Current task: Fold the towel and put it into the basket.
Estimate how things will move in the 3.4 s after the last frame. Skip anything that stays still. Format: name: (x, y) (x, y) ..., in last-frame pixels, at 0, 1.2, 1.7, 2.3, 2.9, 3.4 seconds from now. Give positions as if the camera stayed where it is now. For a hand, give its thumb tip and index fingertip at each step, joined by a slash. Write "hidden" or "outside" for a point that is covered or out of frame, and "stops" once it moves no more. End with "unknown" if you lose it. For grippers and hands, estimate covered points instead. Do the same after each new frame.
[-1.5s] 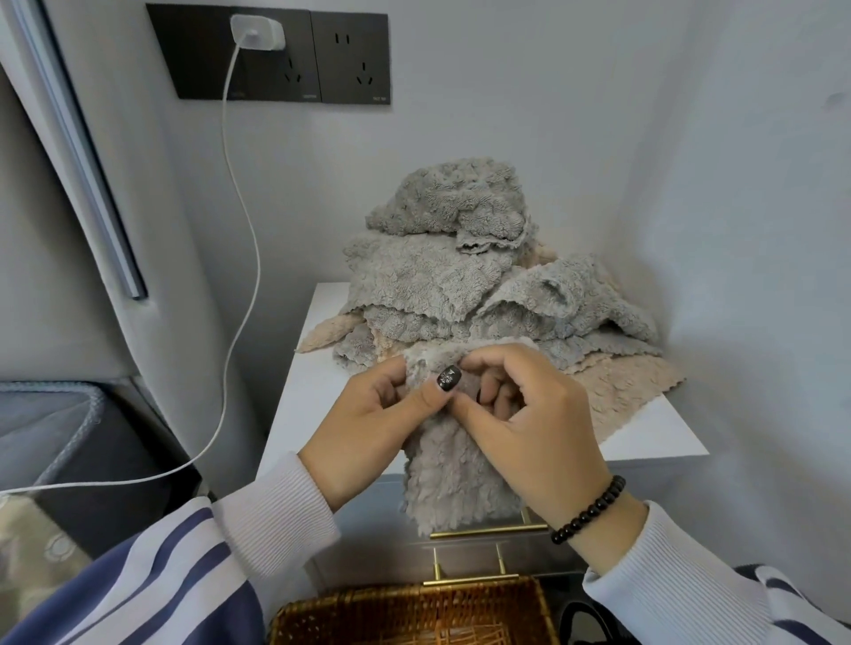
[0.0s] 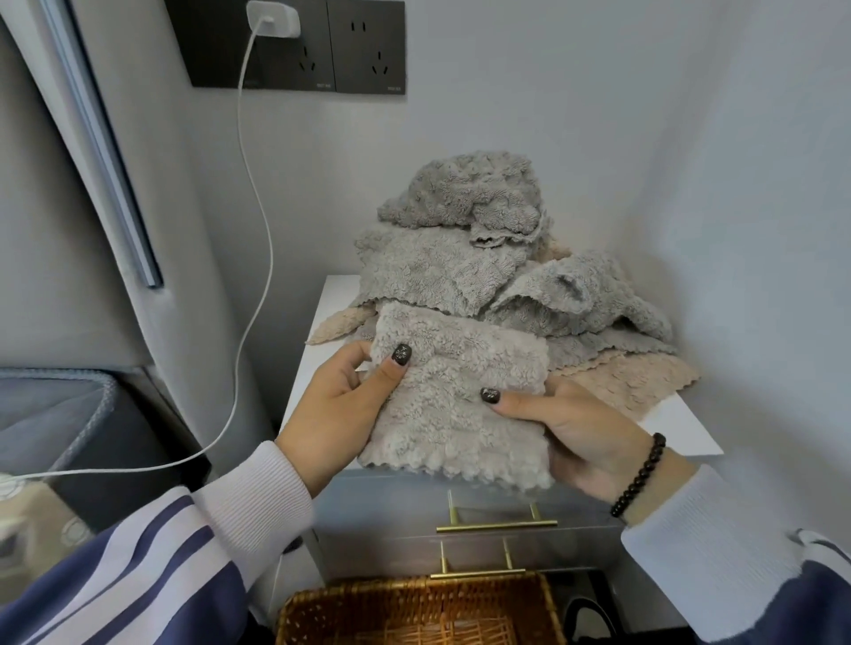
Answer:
light gray textured towel: (455, 396) (398, 409) (404, 421) (397, 410) (396, 422) (402, 468)
left hand: (404, 356)/(411, 350) (369, 409)/(349, 353) (370, 409)/(368, 350) (342, 426)/(376, 369) (378, 440)/(374, 374) (377, 502)/(371, 454)
right hand: (489, 408)/(477, 386) (413, 399)/(432, 333) (420, 400)/(411, 353) (447, 396)/(427, 382) (420, 425)/(411, 376) (437, 490)/(432, 446)

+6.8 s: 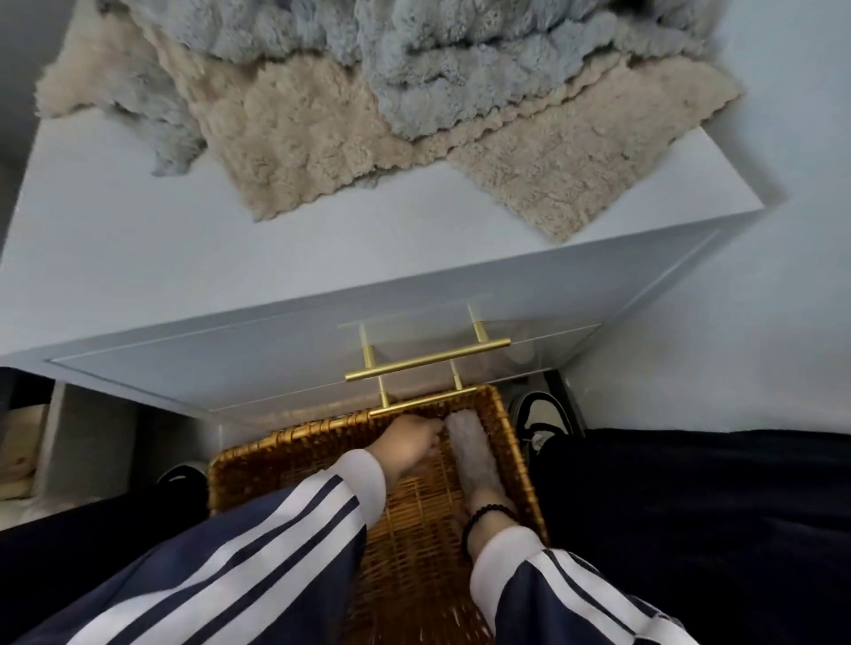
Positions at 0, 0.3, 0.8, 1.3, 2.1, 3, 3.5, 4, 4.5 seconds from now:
beige textured towel: (293, 126) (293, 126) (293, 126) (293, 126) outside outside outside outside hidden
left hand: (440, 423)/(445, 434) (426, 403)/(429, 406) (380, 383)/(384, 399) (266, 230)/(293, 204) (195, 10)/outside (469, 156)/outside unknown

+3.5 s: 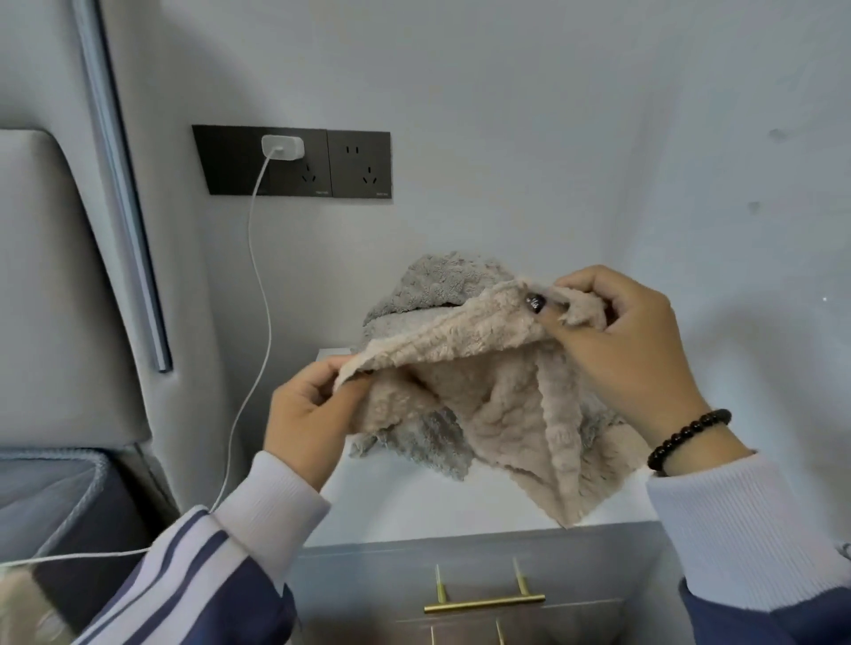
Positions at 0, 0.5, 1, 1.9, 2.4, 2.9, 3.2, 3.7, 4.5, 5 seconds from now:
beige textured towel: (485, 379) (456, 436) (416, 297) (410, 541) (412, 522) (415, 516) (415, 517) (407, 512) (416, 513) (416, 515)
left hand: (369, 370)/(381, 366) (318, 361)/(328, 364) (281, 189)/(285, 197) (304, 514)/(303, 539) (315, 464)/(293, 488) (328, 450)/(309, 465) (334, 459)/(327, 440) (349, 603)/(378, 498) (342, 593)/(391, 513) (367, 565)/(396, 517)
right hand: (534, 306)/(543, 305) (530, 313)/(522, 332) (533, 156)/(550, 222) (504, 505)/(534, 529) (504, 467)/(528, 495) (498, 453)/(511, 473) (497, 456)/(502, 436) (401, 555)/(415, 480) (494, 568)/(443, 488) (473, 579)/(448, 515)

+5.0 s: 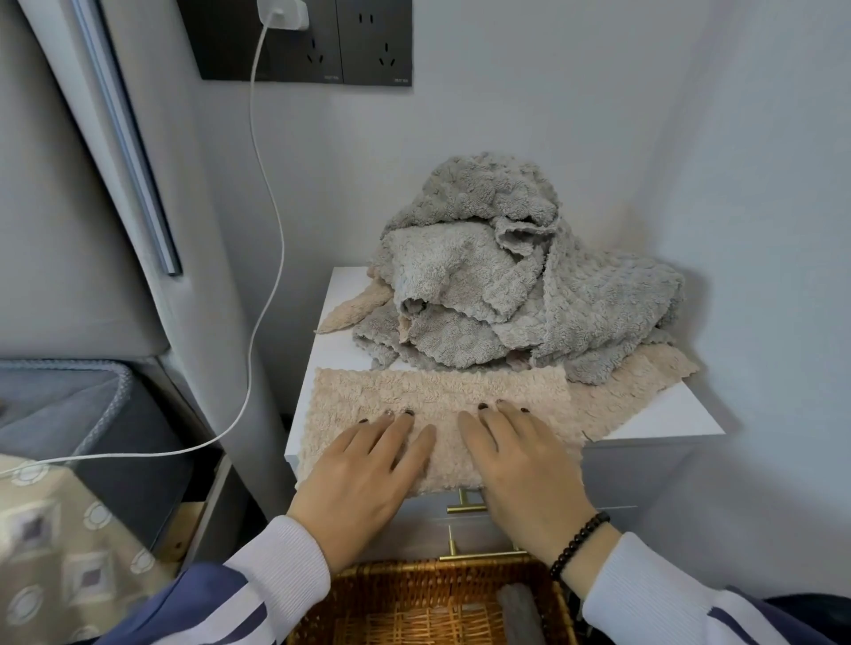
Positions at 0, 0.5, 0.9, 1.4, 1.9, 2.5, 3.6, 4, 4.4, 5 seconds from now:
beige textured towel: (441, 426) (441, 422) (455, 405) (460, 396) (460, 420) (449, 412) (452, 415) (495, 502) (499, 393) (504, 406)
left hand: (394, 469)/(422, 427) (325, 506)/(401, 441) (351, 458)/(386, 421) (328, 350)/(345, 348) (365, 349)/(355, 379) (426, 343)/(452, 377) (403, 339)/(430, 348) (481, 461)/(468, 456) (446, 381)/(463, 362) (430, 399)/(455, 370)
right hand: (498, 484)/(474, 427) (515, 441)/(472, 403) (546, 391)/(534, 392) (602, 304)/(598, 339) (542, 325)/(561, 345) (451, 351)/(467, 343) (489, 391)/(482, 381) (500, 442)/(503, 401) (568, 401)/(512, 384) (557, 420)/(520, 397)

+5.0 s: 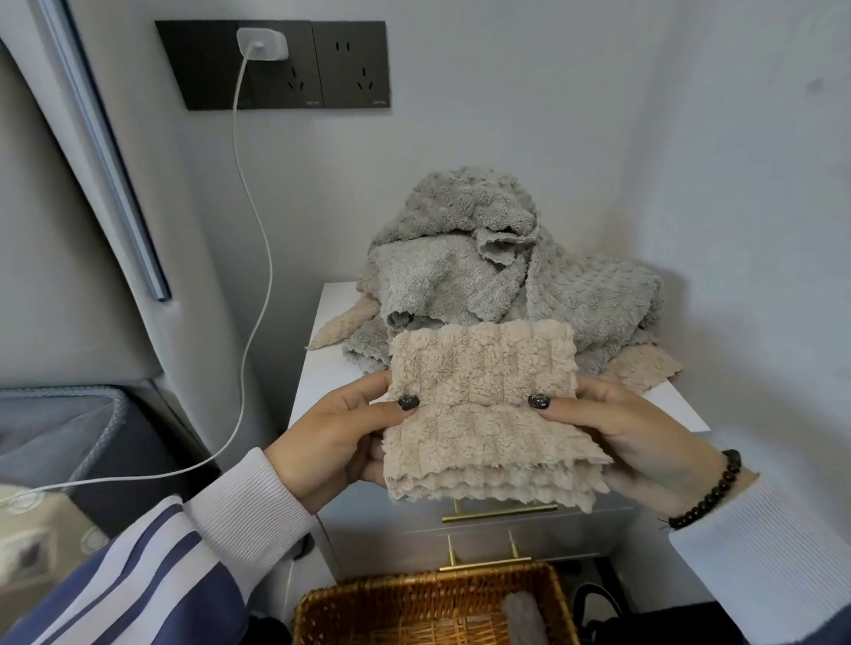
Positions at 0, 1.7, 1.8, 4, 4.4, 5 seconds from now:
beige textured towel: (485, 412) outside outside outside outside outside
left hand: (414, 409)/(438, 380) (443, 644)/(456, 588) outside/(460, 615) outside outside outside
right hand: (533, 424)/(502, 403) outside/(465, 642) outside unknown

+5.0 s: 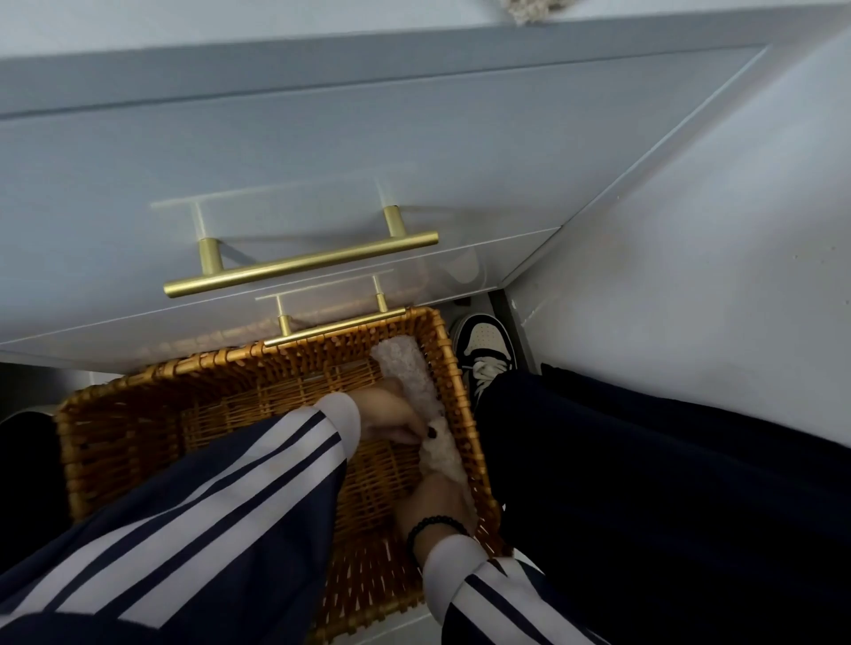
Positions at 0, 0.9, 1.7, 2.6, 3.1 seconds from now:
beige textured towel: (443, 459) (430, 447) (404, 571) hidden hidden
left hand: (427, 436)/(438, 412) (401, 409)/(401, 420) (331, 376)/(323, 385) unknown
right hand: (411, 493)/(410, 498) (410, 479)/(424, 468) (466, 244)/(458, 258) unknown

